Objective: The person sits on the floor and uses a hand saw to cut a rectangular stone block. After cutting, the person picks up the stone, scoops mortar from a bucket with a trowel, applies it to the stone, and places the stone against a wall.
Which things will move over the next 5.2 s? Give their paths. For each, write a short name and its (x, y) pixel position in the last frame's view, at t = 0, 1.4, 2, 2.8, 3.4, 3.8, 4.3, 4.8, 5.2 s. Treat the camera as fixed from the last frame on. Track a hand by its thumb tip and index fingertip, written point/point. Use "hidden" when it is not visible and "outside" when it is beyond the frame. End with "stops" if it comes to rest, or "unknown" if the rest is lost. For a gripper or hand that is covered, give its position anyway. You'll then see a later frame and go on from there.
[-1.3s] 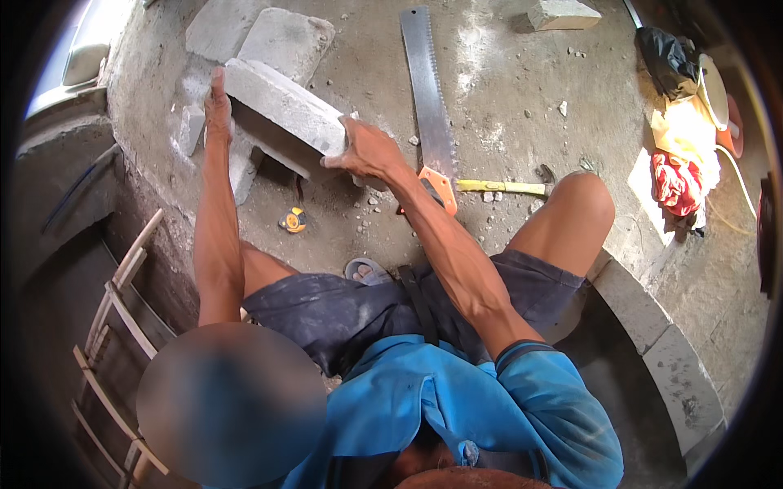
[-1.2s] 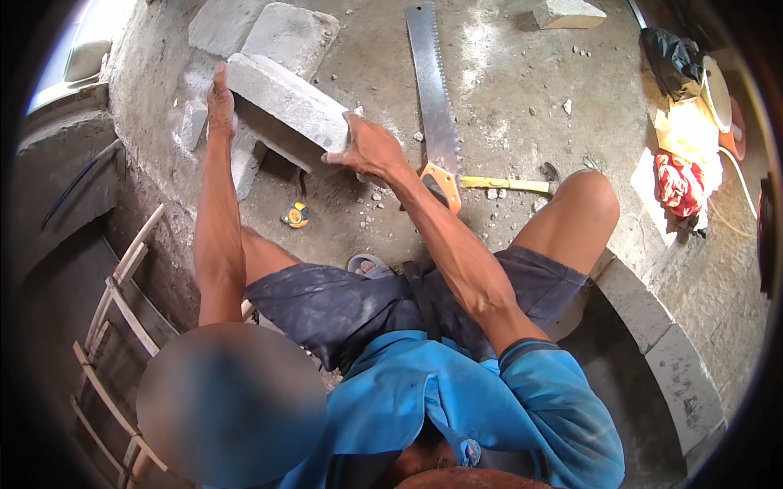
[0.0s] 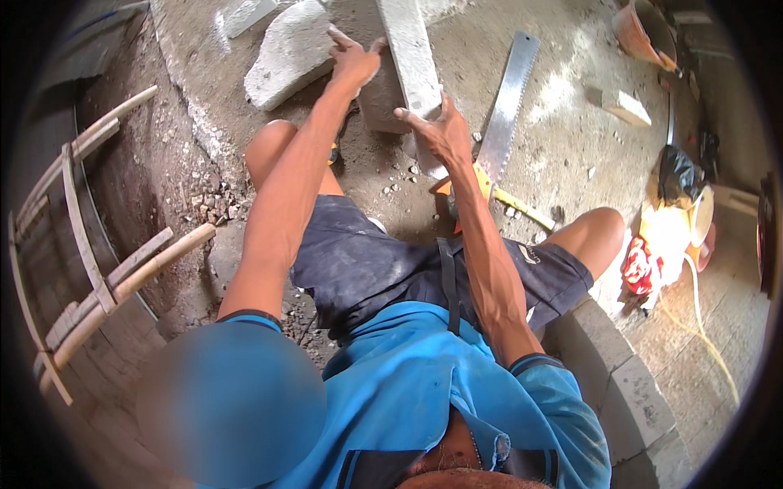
hand saw with orange handle: (500, 128) (502, 127) (541, 160) (413, 148) (423, 234) (444, 246) (623, 239) (603, 189) (536, 139)
long narrow stone strip: (414, 61) (430, 78) (410, 67) (438, 76) (430, 80) (431, 73) (470, 82) (507, 29) (518, 8)
flat rectangular stone slab: (377, 76) (373, 77) (341, 67) (371, 66) (367, 63) (366, 65) (409, 83) stops
left hand: (385, 40)/(324, 33) (375, 40)/(333, 30) outside outside outside outside (505, 4)/(505, 2) outside outside
right hand: (398, 114)/(435, 98) (446, 206)/(469, 174) (525, 313)/(547, 287) (395, 278)/(430, 248) (411, 366)/(446, 336) (453, 407)/(483, 374) (567, 394)/(536, 402) (563, 361)/(560, 325) (532, 297)/(547, 269)

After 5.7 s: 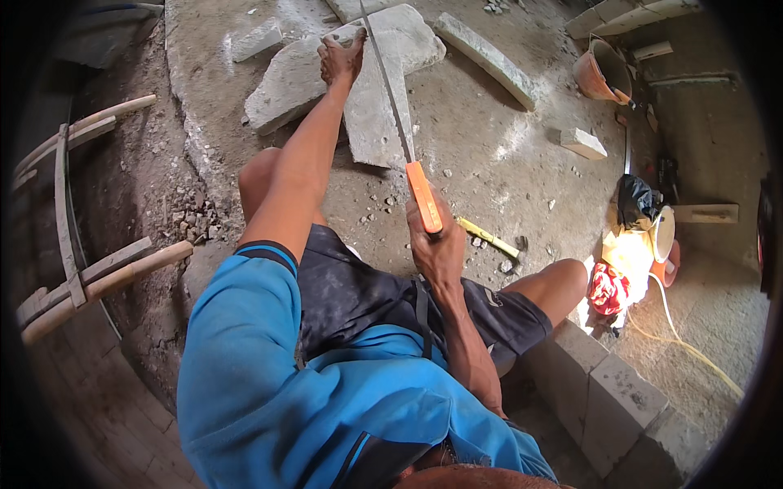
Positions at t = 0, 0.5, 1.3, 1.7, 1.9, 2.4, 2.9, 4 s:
hand saw with orange handle: (395, 110) (407, 156) (391, 81) (407, 140) (386, 72) (390, 92) (394, 121) (407, 83)
flat rectangular stone slab: (373, 100) (382, 98) (379, 83) (380, 86) (378, 80) (381, 85) (384, 87) (397, 72)
left hand: (366, 32)/(332, 37) (367, 35)/(331, 44) (349, 32)/(338, 43) (357, 36)/(345, 43) (349, 36)/(341, 45) (353, 39)/(342, 44) (354, 37)/(342, 44) (352, 3)/(332, 2)
right hand: (413, 210)/(426, 185) (408, 247)/(422, 223) (407, 161)/(419, 140) (416, 234)/(434, 206) (398, 149)/(413, 133) (400, 166)/(413, 150) (408, 204)/(420, 181) (418, 187)/(429, 166)

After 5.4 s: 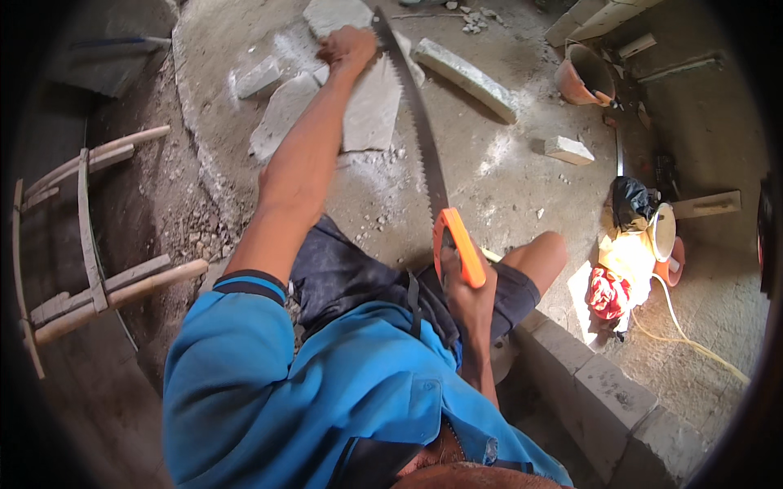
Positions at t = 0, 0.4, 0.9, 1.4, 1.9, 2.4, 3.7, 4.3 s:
hand saw with orange handle: (429, 159) (418, 188) (384, 155) (380, 133) (384, 114) (388, 101) (402, 165) (392, 144)
flat rectangular stone slab: (372, 98) (367, 97) (351, 103) (356, 105) (362, 101) stops
left hand: (364, 33)/(351, 39) (357, 33)/(345, 42) (332, 46)/(317, 57) (336, 47)/(326, 56) (342, 40)/(328, 49) (351, 44)/(337, 52) (343, 42)/(330, 51) (344, 50)/(330, 59)
right hand: (443, 256)/(452, 234) (432, 296)/(445, 267) (417, 265)/(429, 231) (402, 230)/(413, 201) (403, 205)/(417, 178) (401, 191)/(413, 166) (423, 265)/(431, 233) (415, 245)/(423, 213)

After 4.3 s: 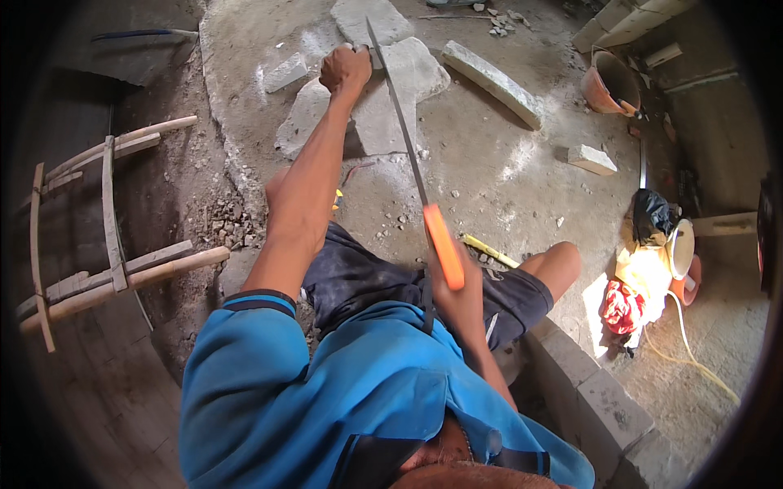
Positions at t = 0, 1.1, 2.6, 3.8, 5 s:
hand saw with orange handle: (410, 149) (418, 133) (404, 106) (388, 93) (400, 115)
left hand: (365, 53)/(352, 62) (380, 45)/(365, 52) (367, 44)/(353, 51) (366, 53)/(356, 60) (367, 47)/(354, 55)
right hand: (429, 248)/(439, 218) (440, 226)/(445, 197) (428, 195)/(435, 170) (411, 161)/(417, 142) (420, 199)/(427, 176)

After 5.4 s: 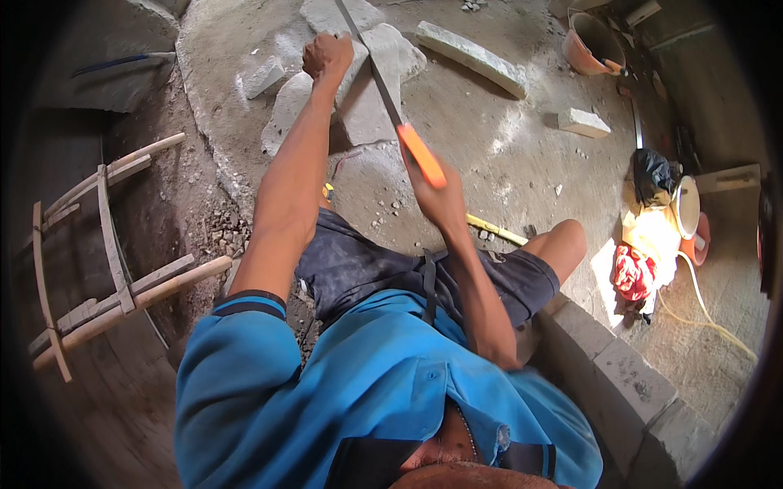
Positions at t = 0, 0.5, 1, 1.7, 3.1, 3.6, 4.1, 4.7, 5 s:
hand saw with orange handle: (384, 92) (376, 95) (364, 82) (366, 114) (374, 104) (387, 139) (396, 174) (390, 159) (368, 116)
flat rectangular stone slab: (368, 92) (364, 89) (358, 91) (352, 93) (363, 93) (355, 92) stops
left hand: (344, 34)/(330, 43) (345, 35)/(333, 44) (342, 33)/(330, 47) (331, 34)/(317, 47) (340, 42)/(325, 52) (347, 34)/(329, 46) (331, 37)/(316, 49) (342, 36)/(322, 45) (341, 36)/(323, 46)
right hand: (421, 183)/(420, 164) (402, 175)/(408, 147) (389, 148)/(395, 127) (401, 206)/(407, 178) (408, 195)/(413, 170) (427, 235)/(431, 207) (433, 268)/(440, 234) (430, 251)/(434, 222) (398, 202)/(408, 176)

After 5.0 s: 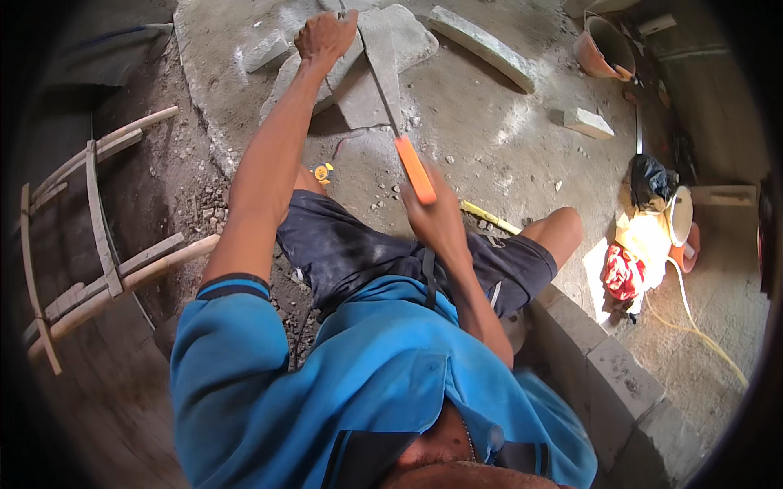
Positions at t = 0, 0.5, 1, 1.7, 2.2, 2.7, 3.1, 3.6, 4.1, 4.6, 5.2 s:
hand saw with orange handle: (383, 98) (387, 81) (384, 81) (379, 77) (424, 178) (382, 111) (387, 81) (405, 132) (423, 176) (403, 149) (405, 158)
left hand: (356, 13)/(334, 22) (369, 11)/(345, 16) (368, 6)/(343, 16) (370, 15)/(335, 15) (388, 25)/(338, 12) (385, 33)/(337, 12) (398, 35)/(352, 10) (389, 31)/(342, 11) (383, 26)/(335, 9) (378, 26)/(331, 11) (362, 24)/(315, 12)
right hand: (409, 190)/(420, 163) (414, 161)/(420, 138) (409, 140)/(416, 128) (405, 139)/(410, 123) (450, 276)/(462, 243) (415, 194)/(421, 170) (413, 150)/(417, 130) (438, 222)/(442, 198) (455, 275)/(463, 244) (436, 244)/(446, 212) (437, 252)/(445, 219)

